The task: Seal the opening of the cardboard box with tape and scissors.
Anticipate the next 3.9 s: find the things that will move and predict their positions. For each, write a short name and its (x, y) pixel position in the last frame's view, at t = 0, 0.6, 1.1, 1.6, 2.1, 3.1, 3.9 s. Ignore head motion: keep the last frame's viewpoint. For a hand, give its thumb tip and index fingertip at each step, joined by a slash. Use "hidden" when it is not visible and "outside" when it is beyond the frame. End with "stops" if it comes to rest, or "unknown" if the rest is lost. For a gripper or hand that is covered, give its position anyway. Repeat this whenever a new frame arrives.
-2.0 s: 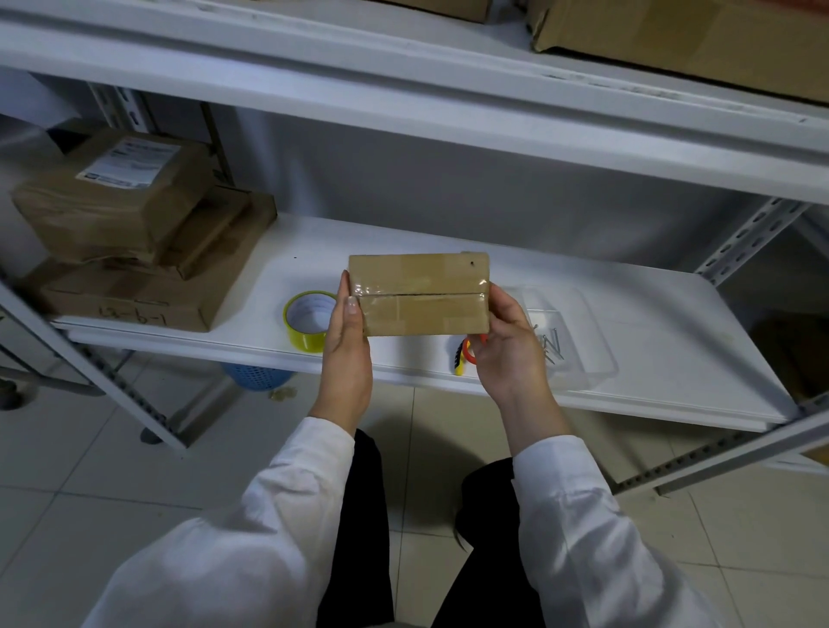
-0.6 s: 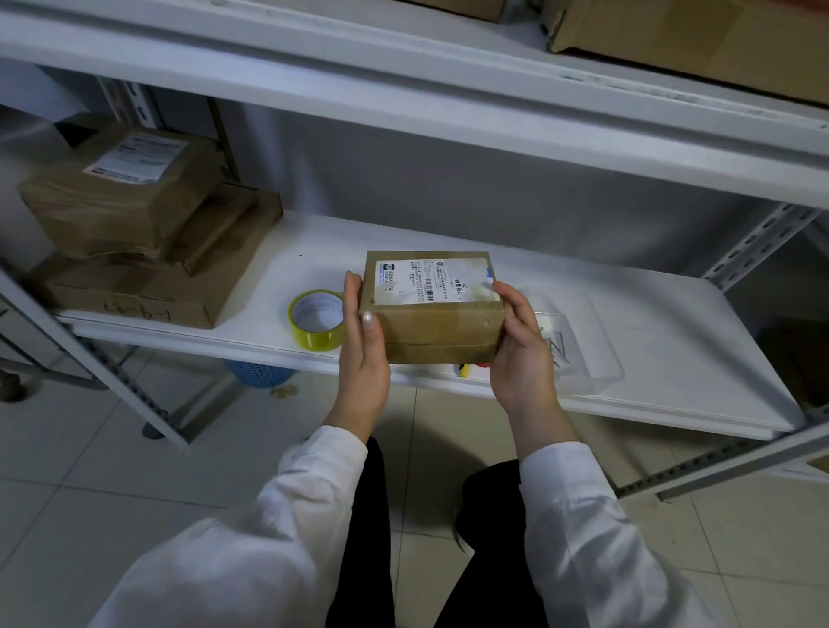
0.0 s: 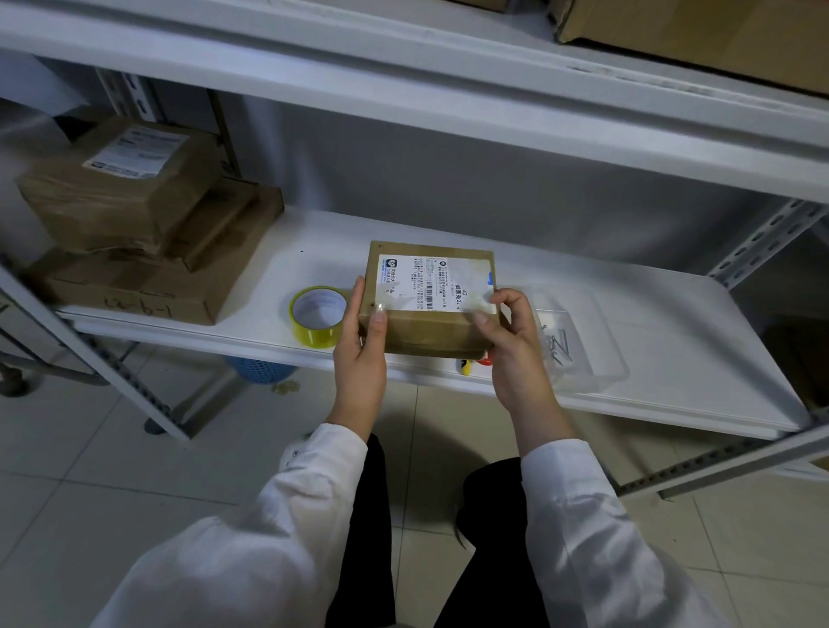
small cardboard box with white label: (430, 298) (424, 320) (418, 303) (416, 306) stops
yellow tape roll: (320, 316) (320, 316) (320, 316) (320, 312) (349, 267) (450, 306) (469, 404)
left hand: (379, 302)/(363, 271) (377, 302)/(360, 300) (381, 320)/(375, 316) (327, 340)/(325, 320) (361, 291)/(354, 293) (453, 313)/(444, 328) (488, 346)/(454, 356)
right hand: (473, 315)/(487, 301) (479, 300)/(486, 286) (468, 316)/(463, 291) (458, 343)/(459, 318) (421, 291)/(436, 254) (470, 271)/(463, 276) (472, 326)/(467, 331)

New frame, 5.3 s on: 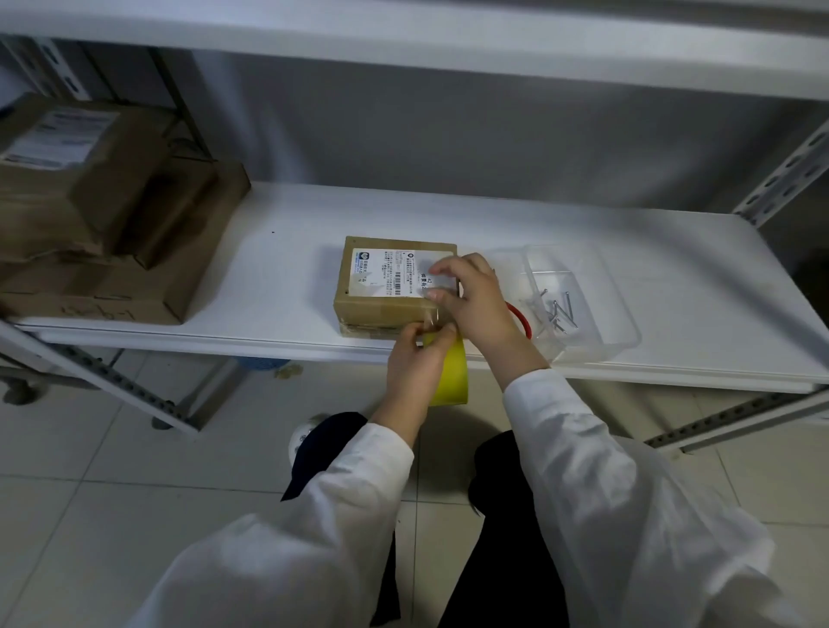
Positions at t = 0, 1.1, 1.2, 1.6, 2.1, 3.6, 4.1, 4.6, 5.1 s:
yellow tape roll: (447, 370) (437, 382) (438, 382) (436, 381) (423, 388) (411, 400) (410, 400) (398, 399) (391, 409)
red-handled scissors: (516, 317) (516, 317) (516, 317) (477, 308) (483, 303) (481, 378) (478, 381) (486, 392) (512, 334)
left hand: (450, 321)/(439, 327) (431, 325)/(432, 339) (431, 325)/(430, 340) (430, 324)/(428, 342) (425, 330)/(429, 348) (420, 343)/(423, 352) (415, 344)/(422, 360) (406, 351)/(410, 359) (400, 360)/(402, 362)
right hand: (426, 287)/(425, 272) (437, 311)/(437, 280) (432, 311)/(433, 280) (488, 309)/(497, 292) (487, 303)/(512, 299) (450, 372)/(469, 369) (461, 385)/(481, 368) (458, 396)/(485, 378) (496, 321)/(515, 341)

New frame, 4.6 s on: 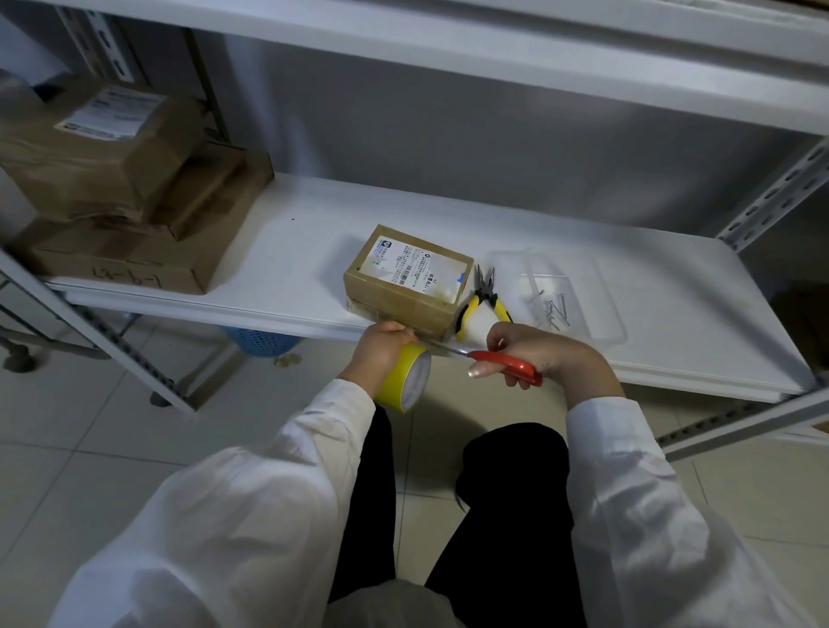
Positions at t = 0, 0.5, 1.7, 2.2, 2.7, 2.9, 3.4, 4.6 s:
yellow tape roll: (404, 375) (396, 384) (340, 348) (365, 346) (378, 344) (378, 346) (385, 347) (307, 280)
red-handled scissors: (490, 360) (515, 313) (495, 294) stops
left hand: (414, 333)/(418, 338) (408, 340)/(409, 342) (348, 299)/(356, 305) (374, 296)/(374, 295) (373, 286)/(381, 295) (372, 288)/(384, 301) (382, 293)/(393, 303) (308, 275)/(284, 251)
right hand: (461, 371)/(486, 358) (498, 309)/(515, 328) (427, 314)/(429, 267) (415, 290)/(418, 267) (391, 303)/(385, 288) (394, 301)/(388, 294) (398, 302)/(392, 305) (447, 271)/(463, 264)

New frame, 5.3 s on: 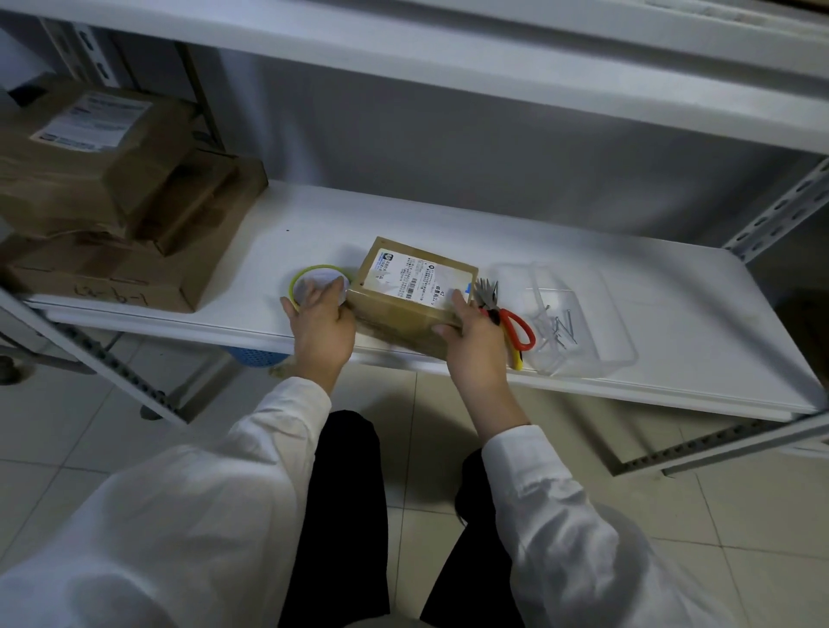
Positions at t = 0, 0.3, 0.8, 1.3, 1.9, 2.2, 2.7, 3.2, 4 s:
small cardboard box with white label: (412, 295) (434, 259) (421, 255) (422, 265) (421, 291) stops
yellow tape roll: (319, 290) (321, 297) (321, 297) (321, 297) (321, 297) (325, 292) (351, 286) stops
red-handled scissors: (506, 321) (506, 321) (506, 321) (506, 321) (506, 321) (506, 321) (506, 321) (491, 314) (494, 327)
left hand: (336, 304)/(341, 283) (408, 272)/(362, 267) (420, 271)/(409, 260) (420, 289)/(391, 268) (351, 299)/(344, 282) (331, 319)/(340, 303) (359, 294)/(362, 285) (399, 308)/(390, 290) (403, 307)/(400, 299)
right hand: (442, 322)/(454, 286) (461, 303)/(485, 272) (413, 323)/(518, 255) (455, 300)/(465, 293) (456, 306)/(448, 305) (462, 311)/(456, 308) (463, 309)/(457, 317) (496, 320)/(512, 320) (537, 341)/(566, 323)

